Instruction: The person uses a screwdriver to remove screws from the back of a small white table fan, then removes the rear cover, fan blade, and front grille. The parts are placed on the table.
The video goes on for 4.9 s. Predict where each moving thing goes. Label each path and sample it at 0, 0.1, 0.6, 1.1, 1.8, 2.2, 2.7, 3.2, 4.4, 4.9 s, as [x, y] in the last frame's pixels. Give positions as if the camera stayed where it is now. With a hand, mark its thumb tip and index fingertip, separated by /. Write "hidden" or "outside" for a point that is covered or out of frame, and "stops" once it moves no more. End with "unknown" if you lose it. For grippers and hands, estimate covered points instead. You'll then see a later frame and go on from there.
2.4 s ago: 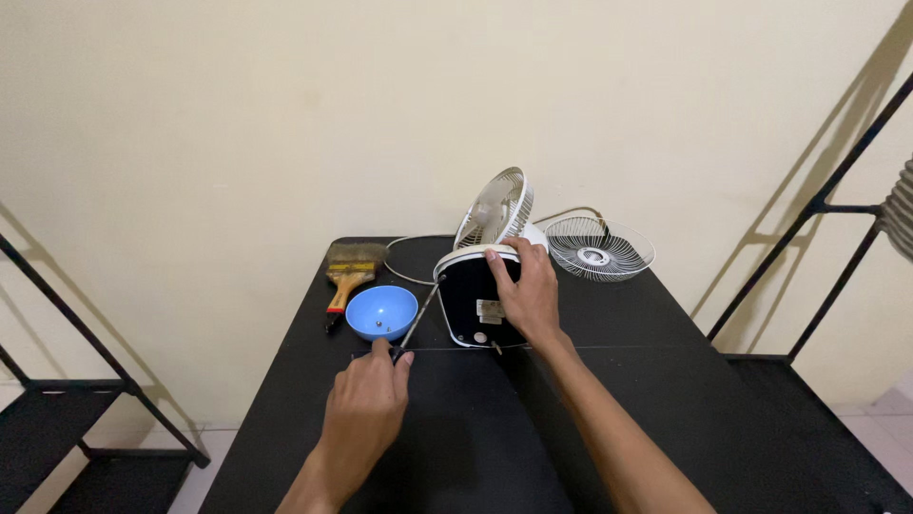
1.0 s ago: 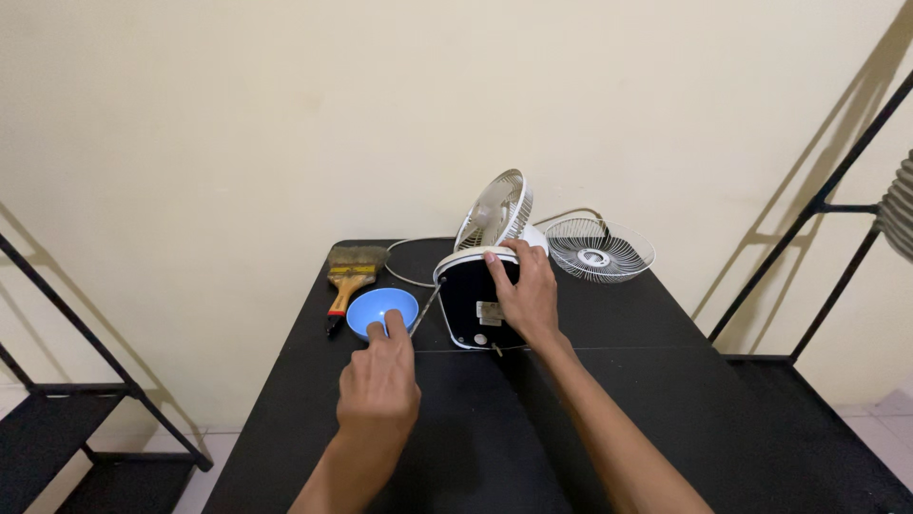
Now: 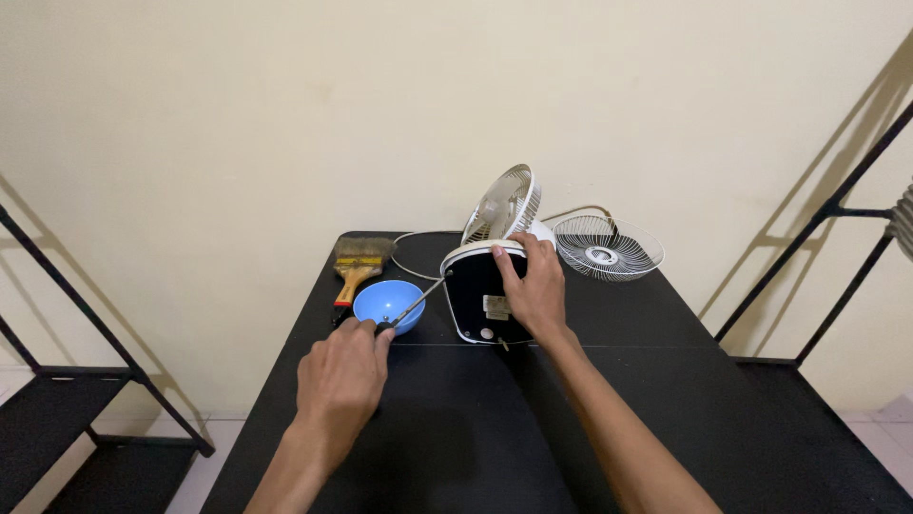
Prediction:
red and black screwdriver: [391, 323] [391, 324] [392, 327] [388, 324] [402, 351] [395, 332] [398, 331] [398, 331] [407, 337] [433, 382]
left hand: [389, 332]/[373, 350] [391, 330]/[373, 350] [382, 352]/[364, 324] [383, 337]/[362, 343] [407, 363]/[385, 327] [398, 348]/[377, 336] [402, 346]/[381, 331] [402, 348]/[381, 331] [412, 356]/[395, 350] [437, 394]/[422, 384]

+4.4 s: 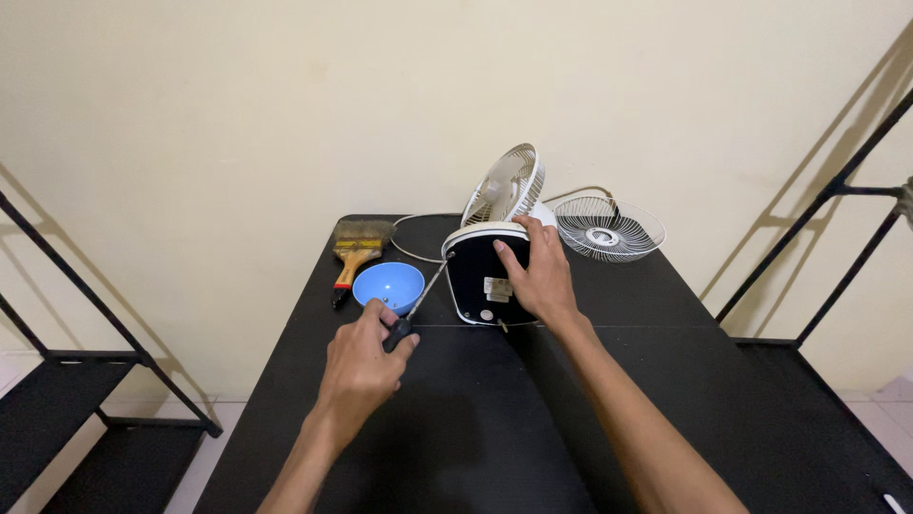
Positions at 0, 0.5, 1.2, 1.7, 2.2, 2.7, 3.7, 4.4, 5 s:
red and black screwdriver: [407, 320] [434, 365] [457, 393] stops
left hand: [412, 339]/[395, 334] [438, 376]/[423, 367] [465, 412]/[455, 382] [443, 271]/[443, 248] [437, 260]/[443, 245] [450, 257]/[439, 258] [445, 255]/[449, 271] [426, 301]/[411, 294] [452, 406]/[436, 388]

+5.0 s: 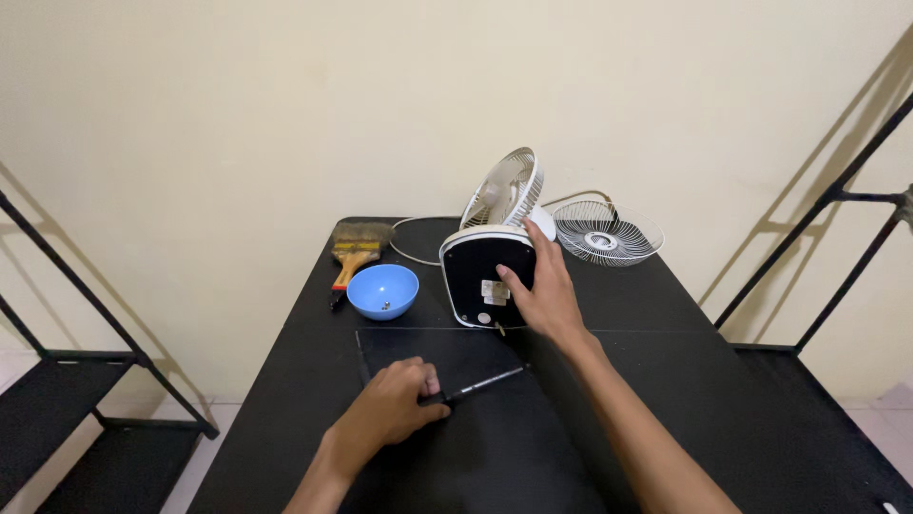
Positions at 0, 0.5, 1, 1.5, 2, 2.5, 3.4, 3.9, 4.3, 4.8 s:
red and black screwdriver: [448, 397] [417, 363] [408, 364] [412, 362] [410, 362] [411, 362] [411, 364] [411, 364] [412, 364] [425, 364]
left hand: [448, 414]/[432, 395] [422, 368]/[404, 363] [410, 372]/[393, 382] [415, 372]/[396, 379] [414, 370]/[394, 372] [415, 370]/[397, 371] [413, 375]/[394, 376] [414, 374]/[396, 375] [415, 375]/[395, 374] [429, 375]/[412, 362]
right hand: [501, 268]/[529, 215] [519, 304]/[546, 256] [524, 309]/[544, 264] stops

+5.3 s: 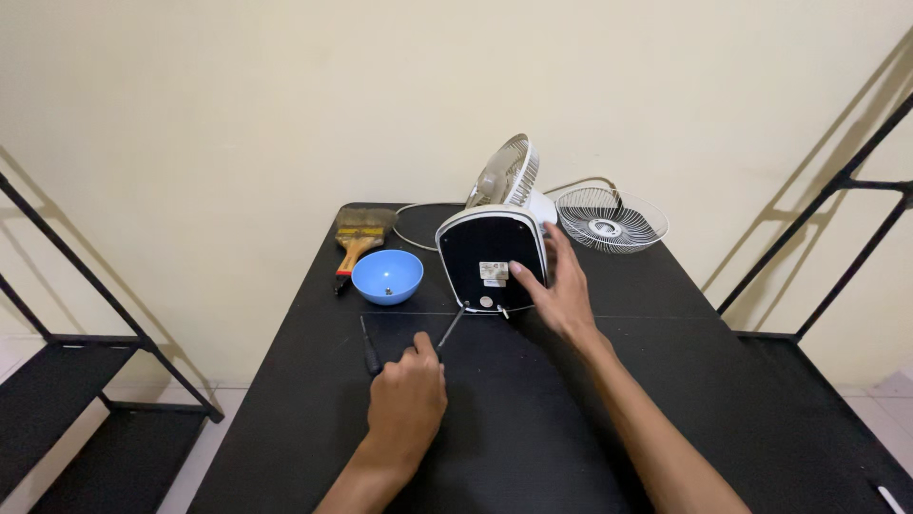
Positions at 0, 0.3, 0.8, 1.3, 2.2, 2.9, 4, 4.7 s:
red and black screwdriver: [434, 353] [437, 351] [436, 353] [426, 353] [428, 358] [422, 358] [415, 353] [411, 352]
left hand: [441, 366]/[421, 352] [442, 363]/[423, 359] [444, 364]/[421, 362] [429, 348]/[415, 373] [436, 363]/[414, 389] [427, 371]/[408, 350] [428, 354]/[405, 355] [423, 356]/[400, 335]
right hand: [514, 265]/[552, 220] [498, 241]/[538, 206] [511, 217]/[529, 219] [512, 217]/[527, 226] stops

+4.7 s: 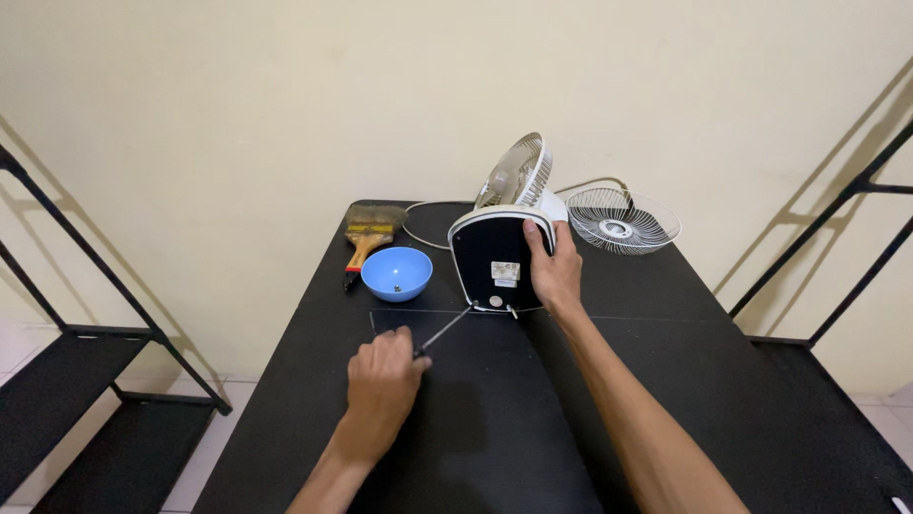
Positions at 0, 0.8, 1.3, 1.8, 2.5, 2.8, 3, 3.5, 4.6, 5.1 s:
red and black screwdriver: [421, 350] [427, 350] [440, 358] [437, 355] stops
left hand: [433, 354]/[411, 332] [416, 353]/[408, 336] [446, 364]/[426, 381] [440, 377]/[414, 344] [458, 368]/[423, 352] [438, 370]/[410, 332] [442, 360]/[417, 369] [423, 367]/[407, 329] [447, 373]/[421, 370] [441, 377]/[418, 354]

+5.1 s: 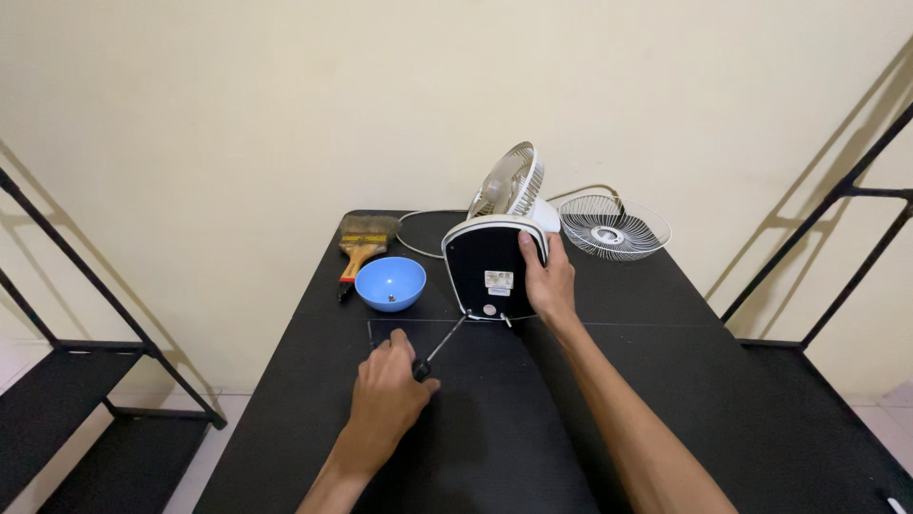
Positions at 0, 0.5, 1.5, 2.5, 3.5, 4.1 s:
red and black screwdriver: [427, 361] [424, 357] [421, 359] [411, 356] [427, 377] [438, 389]
small metal screw: [469, 313] [468, 311] [468, 312] [468, 311] [492, 340] [523, 372]
left hand: [434, 386]/[411, 363] [430, 355]/[409, 371] [423, 379]/[407, 350] [425, 360]/[403, 349] [439, 380]/[421, 372] [444, 407]/[434, 392]
right hand: [526, 235]/[530, 240] [524, 233]/[528, 243] [526, 233]/[529, 239] [526, 234]/[529, 246] [545, 264]/[543, 270] [560, 289]/[567, 308]

